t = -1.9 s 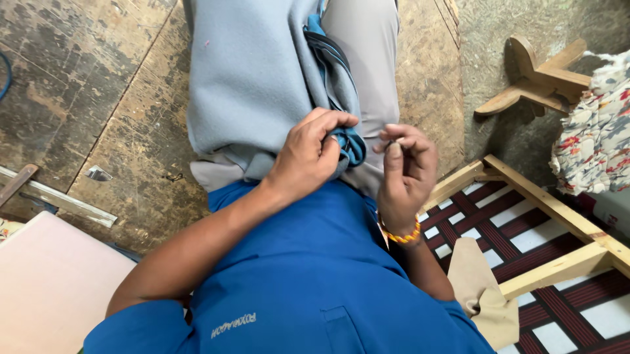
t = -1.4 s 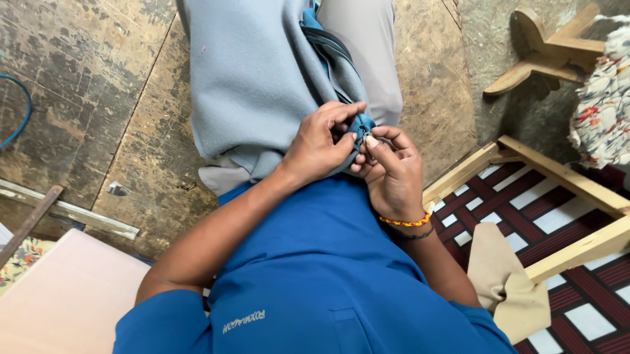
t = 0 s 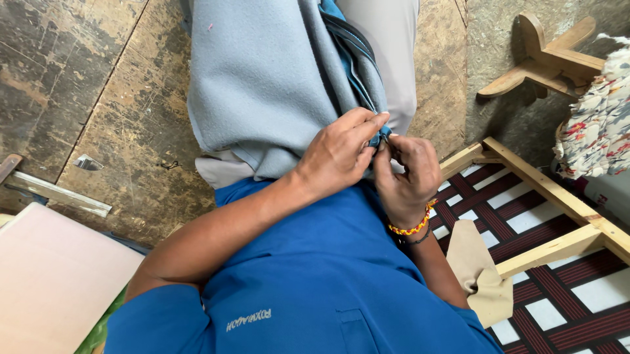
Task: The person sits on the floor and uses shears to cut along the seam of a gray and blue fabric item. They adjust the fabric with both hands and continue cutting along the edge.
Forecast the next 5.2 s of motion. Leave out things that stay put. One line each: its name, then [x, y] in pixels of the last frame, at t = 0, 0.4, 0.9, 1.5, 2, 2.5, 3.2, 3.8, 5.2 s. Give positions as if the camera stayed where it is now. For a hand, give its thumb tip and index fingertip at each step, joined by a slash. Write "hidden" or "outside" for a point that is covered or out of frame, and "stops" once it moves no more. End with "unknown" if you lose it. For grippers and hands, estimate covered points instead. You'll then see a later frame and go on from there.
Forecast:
left hand: [370, 147]/[387, 113] [369, 150]/[386, 115] [366, 147]/[387, 118] [373, 144]/[384, 103] [355, 142]/[358, 125] [371, 144]/[389, 110] [373, 148]/[390, 112] [367, 151]/[389, 116] [368, 147]/[391, 115]
right hand: [384, 144]/[392, 139] [382, 145]/[389, 138] [383, 150]/[387, 146] [392, 131]/[398, 131] [405, 125]/[408, 130] [411, 138]/[420, 139] [383, 147]/[389, 144] [382, 152]/[385, 149] [415, 139]/[421, 142]

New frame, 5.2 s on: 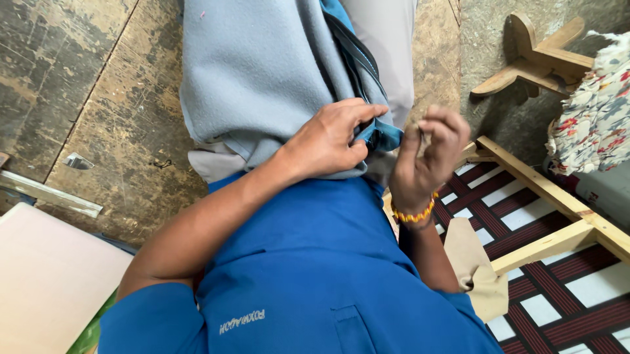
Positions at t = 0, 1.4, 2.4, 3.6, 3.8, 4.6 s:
left hand: [362, 140]/[385, 107] [363, 145]/[389, 111] [356, 144]/[383, 113] [350, 141]/[378, 110] [346, 141]/[371, 106] [360, 132]/[354, 124]
right hand: [411, 130]/[417, 132] [383, 139]/[389, 137] [379, 142]/[385, 140] [374, 146]/[377, 144] [391, 132]/[397, 131] [374, 125]/[377, 128]

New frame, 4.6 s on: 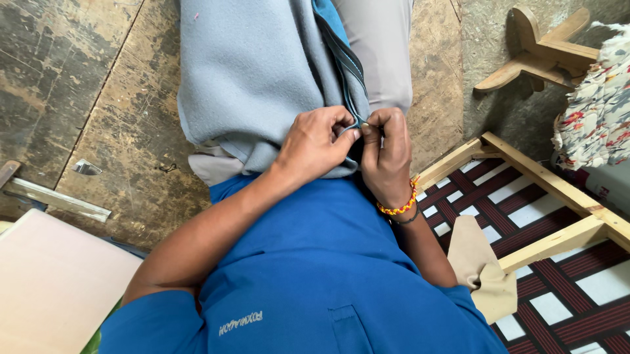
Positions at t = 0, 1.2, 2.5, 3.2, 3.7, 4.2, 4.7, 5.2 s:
gray and blue fabric cover: [268, 79] [274, 70] [262, 69] [244, 46] [270, 15] [266, 20] [229, 51] [191, 41]
left hand: [356, 130]/[350, 122] [379, 111]/[377, 122] [347, 130]/[349, 76] [334, 93]/[326, 63] [332, 98]/[334, 85] [333, 103]/[336, 93] [347, 111]/[351, 91] [254, 79]/[248, 52]
right hand: [369, 122]/[373, 125] [397, 113]/[406, 108] [381, 97]/[394, 95] [354, 115]/[362, 108] [463, 73]/[468, 79] [581, 72]/[572, 73] [344, 43]/[322, 35] [294, 71]/[258, 59]

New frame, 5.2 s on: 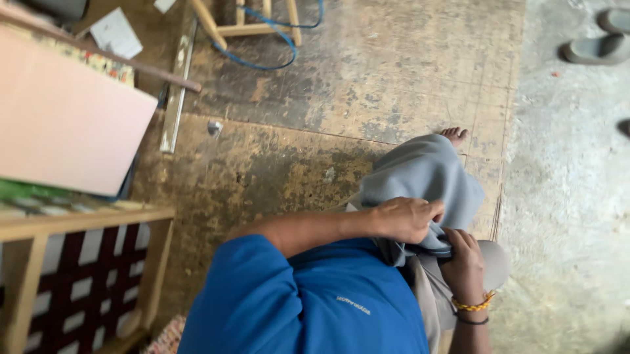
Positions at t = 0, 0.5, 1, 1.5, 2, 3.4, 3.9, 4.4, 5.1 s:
gray and blue fabric cover: [423, 187] [421, 185] [399, 142] [207, 72] [59, 57] outside [61, 1] outside [44, 40]
left hand: [427, 226]/[438, 216] [468, 246]/[462, 229] [450, 183]/[433, 182] [276, 80]/[271, 97] [47, 92]/[51, 110] outside outside outside outside
right hand: [444, 245]/[441, 223] [476, 232]/[479, 215] [454, 163]/[445, 148] [263, 63]/[239, 42] outside unknown

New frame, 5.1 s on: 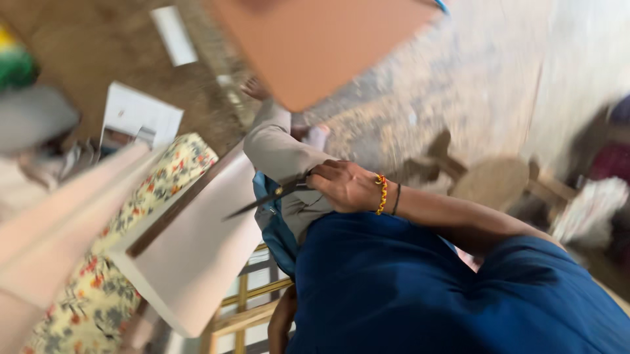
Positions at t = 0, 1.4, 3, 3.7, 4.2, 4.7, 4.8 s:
gray and blue fabric cover: [276, 226] [517, 148] [593, 217] [542, 188] [546, 243] [532, 189] [507, 178]
large black shears: [279, 192] [618, 149] hidden [562, 157] [558, 201] [603, 179] [587, 181]
left hand: [298, 291]/[302, 277] [513, 216]/[513, 207] [584, 247]/[579, 241] [548, 195]/[550, 189] [560, 254]/[560, 247] [544, 205]/[540, 195] [528, 195]/[521, 187]
right hand: [325, 191]/[313, 183] [605, 165]/[600, 169] [614, 189]/[623, 190] [536, 183]/[549, 173] [536, 217]/[551, 215] [578, 205]/[589, 203] [557, 209]/[568, 202]

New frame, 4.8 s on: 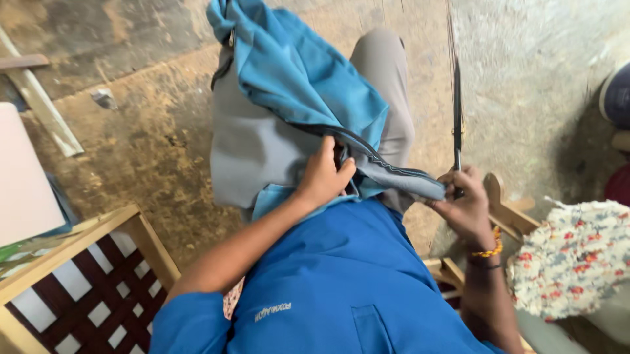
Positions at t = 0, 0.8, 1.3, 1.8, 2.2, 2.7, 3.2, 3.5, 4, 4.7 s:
gray and blue fabric cover: [290, 118] [297, 125] [306, 114] [315, 115] [309, 116] [326, 121] [302, 105] [302, 107] [308, 112] [310, 123]
large black shears: [458, 130] [362, 78] [379, 82] [399, 70] [390, 91] [428, 77] [413, 43] [401, 46] [501, 142] [390, 200]
left hand: [348, 161]/[337, 146] [260, 103]/[251, 72] [291, 75]/[275, 54] [262, 51]/[278, 29] [283, 81]/[271, 84] [366, 78]/[349, 72] [361, 119]/[352, 119] [358, 126]/[350, 122] [353, 92]/[344, 102] [345, 120]/[352, 103]
right hand: [415, 197]/[435, 181] [351, 140]/[362, 131] [371, 145]/[380, 141] [381, 136]/[389, 133] [385, 140]/[392, 139] [390, 104]/[407, 120] [380, 75]/[398, 90] [378, 85]/[393, 92] [485, 203]/[480, 177] [390, 253]/[400, 239]

